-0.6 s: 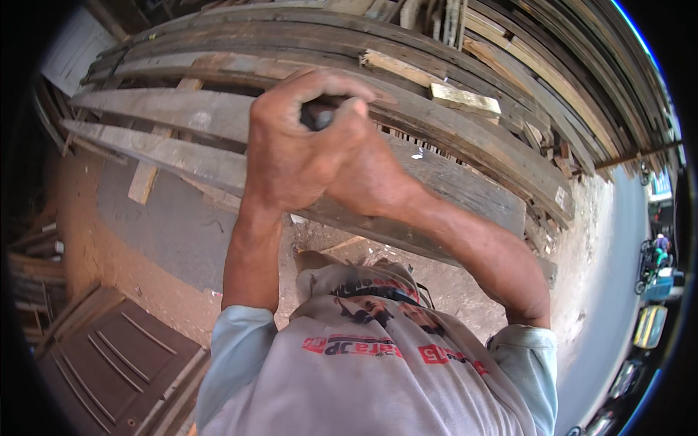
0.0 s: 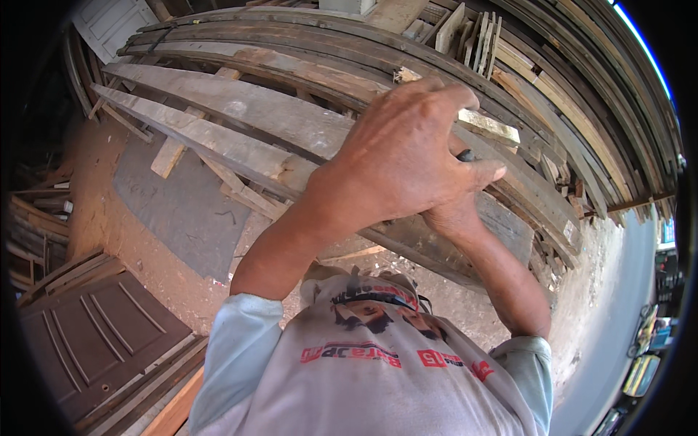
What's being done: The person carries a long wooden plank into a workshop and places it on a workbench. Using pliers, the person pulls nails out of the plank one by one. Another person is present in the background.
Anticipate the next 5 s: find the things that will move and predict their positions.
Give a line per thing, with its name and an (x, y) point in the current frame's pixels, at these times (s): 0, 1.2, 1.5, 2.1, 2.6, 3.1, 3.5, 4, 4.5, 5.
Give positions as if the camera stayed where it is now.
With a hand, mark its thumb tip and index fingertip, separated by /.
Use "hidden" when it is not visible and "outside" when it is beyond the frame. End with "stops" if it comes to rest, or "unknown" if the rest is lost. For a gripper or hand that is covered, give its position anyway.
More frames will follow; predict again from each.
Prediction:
pliers with black and orange handles: (465, 156) (309, 113) (386, 204) hidden hidden (350, 196) (370, 217) (349, 183) (429, 194) (415, 208)
left hand: (483, 164)/(464, 103) (372, 111)/(368, 91) (518, 166)/(495, 97) (479, 154)/(430, 82) (415, 127)/(400, 126) (340, 109)/(346, 112) (340, 111)/(342, 118) (349, 84)/(339, 91) (533, 144)/(480, 97) (517, 163)/(472, 105)
right hand: (392, 166)/(398, 143) (325, 153)/(317, 143) (435, 147)/(428, 125) (376, 163)/(376, 128) (364, 146)/(360, 117) (310, 154)/(311, 147) (291, 156)/(286, 154) (310, 137)/(304, 131) (464, 130)/(445, 121) (443, 151)/(424, 125)

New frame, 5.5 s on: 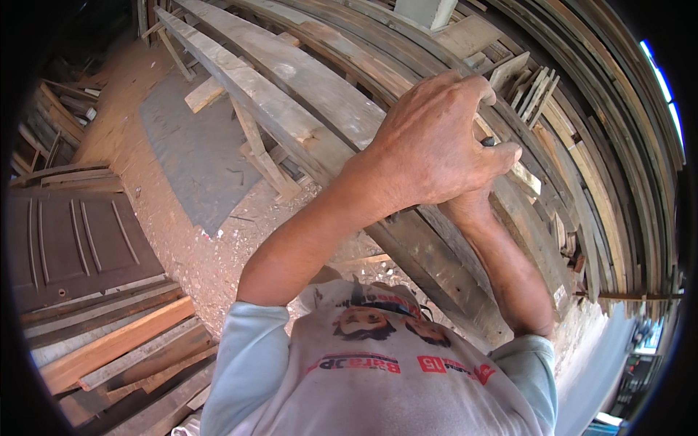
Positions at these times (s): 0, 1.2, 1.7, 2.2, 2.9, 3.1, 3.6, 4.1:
pliers with black and orange handles: (487, 143) (416, 171) (453, 196) (440, 202) (371, 196) (357, 169) (351, 162) hidden
left hand: (503, 151)/(475, 102) (476, 100)/(455, 99) (544, 147)/(514, 117) (518, 164)/(490, 122) (426, 107)/(425, 105) (366, 91)/(379, 94) (356, 68)/(364, 60) (511, 174)/(478, 89)
right hand: (415, 148)/(430, 121) (409, 99)/(406, 98) (499, 145)/(476, 115) (466, 152)/(449, 125) (383, 146)/(385, 116) (359, 137)/(353, 133) (346, 120)/(348, 117) (443, 132)/(427, 114)

